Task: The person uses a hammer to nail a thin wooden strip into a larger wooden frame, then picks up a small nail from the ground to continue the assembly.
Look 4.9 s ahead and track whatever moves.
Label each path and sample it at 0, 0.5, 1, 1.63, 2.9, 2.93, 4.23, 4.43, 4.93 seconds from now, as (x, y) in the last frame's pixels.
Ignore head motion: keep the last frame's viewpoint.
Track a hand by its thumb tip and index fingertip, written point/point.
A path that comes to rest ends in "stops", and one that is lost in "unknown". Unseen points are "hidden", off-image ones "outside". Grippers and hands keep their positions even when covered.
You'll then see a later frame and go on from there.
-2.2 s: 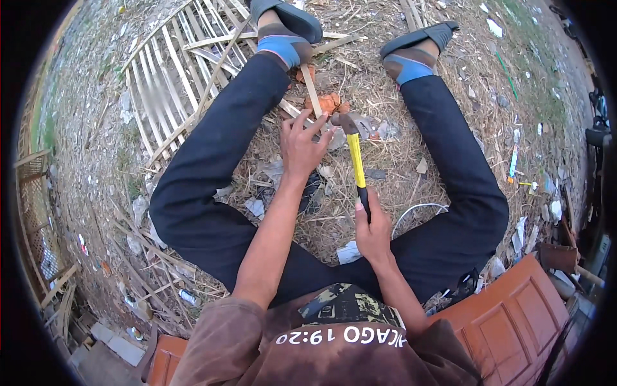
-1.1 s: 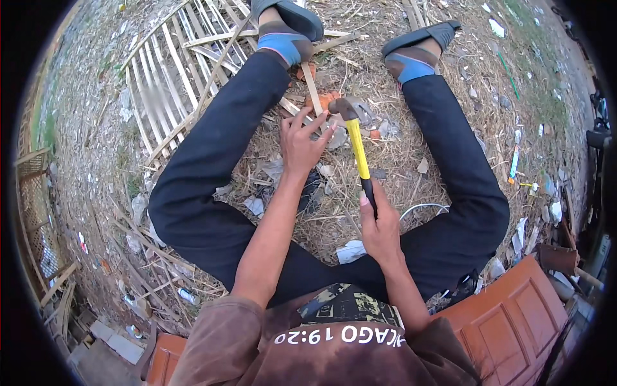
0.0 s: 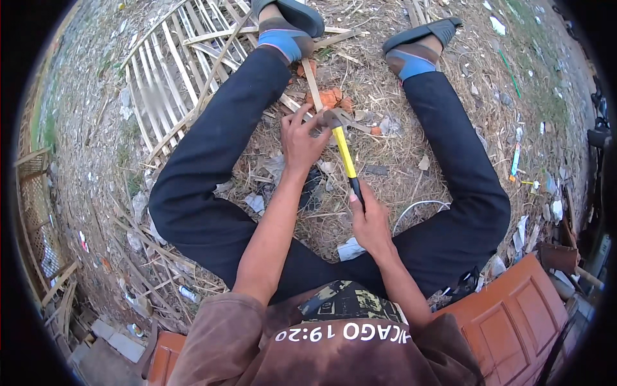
claw hammer with yellow and black handle: (346, 157) (361, 153) (381, 142) (367, 147) (384, 145) (373, 149) (401, 142) (404, 155) (390, 155)
right hand: (354, 196)/(359, 179) (364, 199)/(369, 181) (374, 195)/(379, 175) (364, 194)/(369, 176) (372, 199)/(378, 178) (367, 198)/(373, 179) (382, 192)/(383, 175) (390, 197)/(389, 182) (379, 194)/(378, 179)

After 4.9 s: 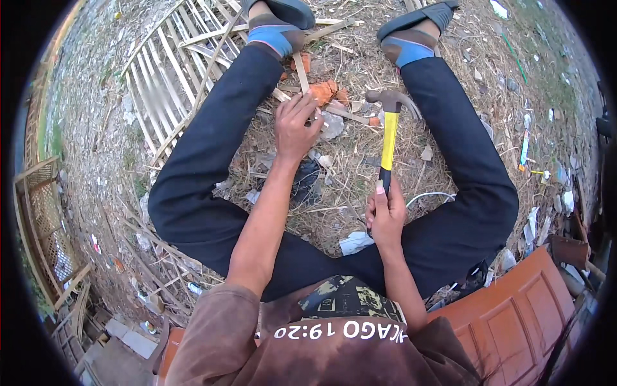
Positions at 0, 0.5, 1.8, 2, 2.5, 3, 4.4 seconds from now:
claw hammer with yellow and black handle: (389, 145) (379, 145) (358, 140) (385, 133) (352, 146) (355, 149) (396, 149)
thin wooden strip: (303, 78) (303, 77) (312, 94) (312, 98) stops
left hand: (317, 115)/(316, 101) (324, 121)/(319, 102) (313, 82)/(316, 69) (314, 82)/(310, 65) stops
right hand: (378, 186)/(377, 170) (371, 188)/(370, 171) (362, 192)/(367, 175) (371, 189)/(375, 172) (356, 190)/(361, 176) (361, 188)/(366, 178) (367, 199)/(374, 181)

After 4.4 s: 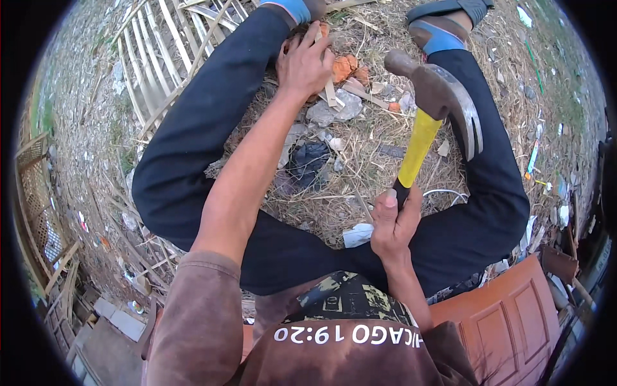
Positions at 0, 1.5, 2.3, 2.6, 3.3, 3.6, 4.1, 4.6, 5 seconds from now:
claw hammer with yellow and black handle: (420, 143) (381, 143) (409, 151) (418, 166) (397, 172) (384, 151) (362, 147) stops
right hand: (383, 194)/(391, 174) (365, 189)/(373, 175) (370, 192)/(379, 177) (369, 197)/(375, 184) (357, 202)/(359, 197) (362, 189)/(361, 192) (351, 187)/(359, 177) stops

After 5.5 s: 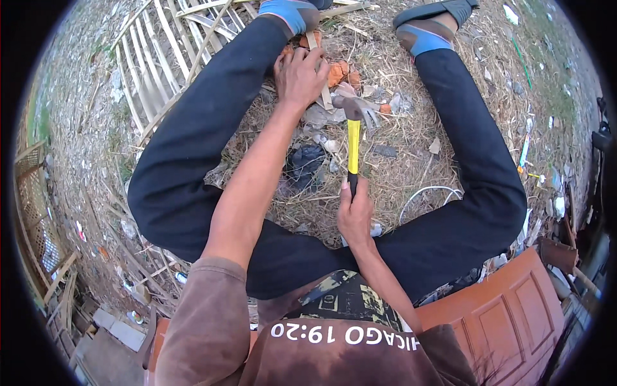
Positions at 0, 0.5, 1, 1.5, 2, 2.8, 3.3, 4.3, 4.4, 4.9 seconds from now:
claw hammer with yellow and black handle: (354, 148) (378, 154) (378, 144) (374, 130) (370, 119) (368, 146) (365, 152) (354, 158) (353, 162) (353, 168)
thin wooden strip: (319, 72) (321, 73) (317, 71) (321, 67) (322, 67) (327, 67) (331, 68) (335, 71) (336, 71) (326, 59)
left hand: (324, 64)/(321, 54) (325, 63)/(322, 53) (309, 90)/(323, 76) (311, 85)/(320, 75) (316, 88)/(326, 79) (336, 93)/(332, 85) (339, 93)/(335, 86) (342, 94)/(340, 88) (338, 92)/(336, 85) (322, 79)/(318, 72)
right hand: (347, 185)/(353, 180) (351, 189)/(355, 184) (377, 192)/(380, 187) (414, 142)/(418, 143) (422, 126)/(428, 126) (404, 185)/(404, 165) (383, 199)/(394, 178) (362, 206)/(372, 187) (357, 210)/(367, 192) (358, 213)/(367, 195)

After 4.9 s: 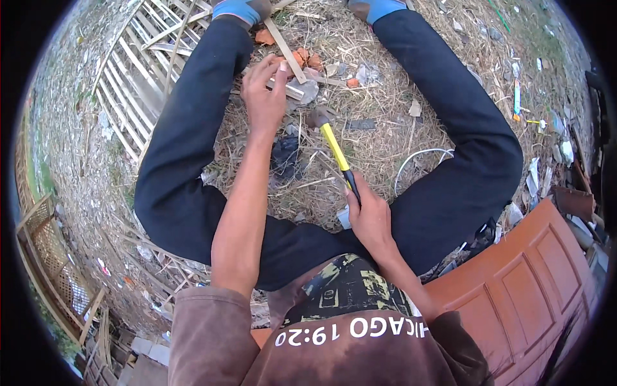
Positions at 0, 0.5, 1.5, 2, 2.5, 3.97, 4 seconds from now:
claw hammer with yellow and black handle: (336, 150) (377, 128) (363, 131) (364, 125) (340, 139) (354, 133) (354, 134)
left hand: (286, 71)/(282, 65) (305, 201)/(305, 190) (303, 209)/(306, 203) (317, 204)/(320, 198) (317, 201)/(317, 195) (300, 204)/(301, 202) (299, 205)/(300, 204)
right hand: (350, 193)/(356, 173) (375, 180)/(378, 164) (366, 180)/(371, 163) (351, 186)/(362, 166) (341, 197)/(347, 173) (349, 184)/(355, 173) (349, 184)/(355, 173)

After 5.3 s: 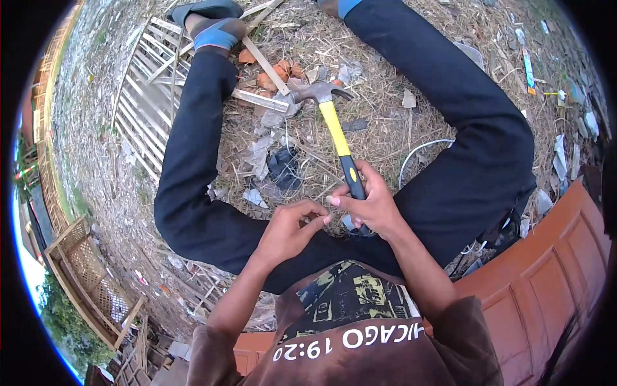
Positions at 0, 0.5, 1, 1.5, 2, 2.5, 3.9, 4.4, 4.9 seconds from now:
claw hammer with yellow and black handle: (336, 131) (354, 127) (365, 122) (361, 122) (359, 117) (346, 130) (343, 119) (346, 117) (331, 126)
small metal nail: (327, 211) (339, 204) (340, 194) (337, 191) hidden hidden hidden hidden hidden
left hand: (325, 219)/(324, 214) (334, 215)/(329, 199) (337, 204)/(335, 198) (336, 201)/(333, 195) (276, 135)/(273, 135) (274, 132)/(271, 129) (292, 118)/(289, 116) (288, 110)/(285, 105) (285, 118)/(281, 115)
right hand: (332, 200)/(343, 168) (338, 189)/(353, 166) (347, 178)/(362, 161) (343, 183)/(359, 162) (351, 172)/(361, 155) (349, 181)/(357, 166) (349, 172)/(358, 152) (349, 171)/(357, 153) (343, 174)/(350, 154)

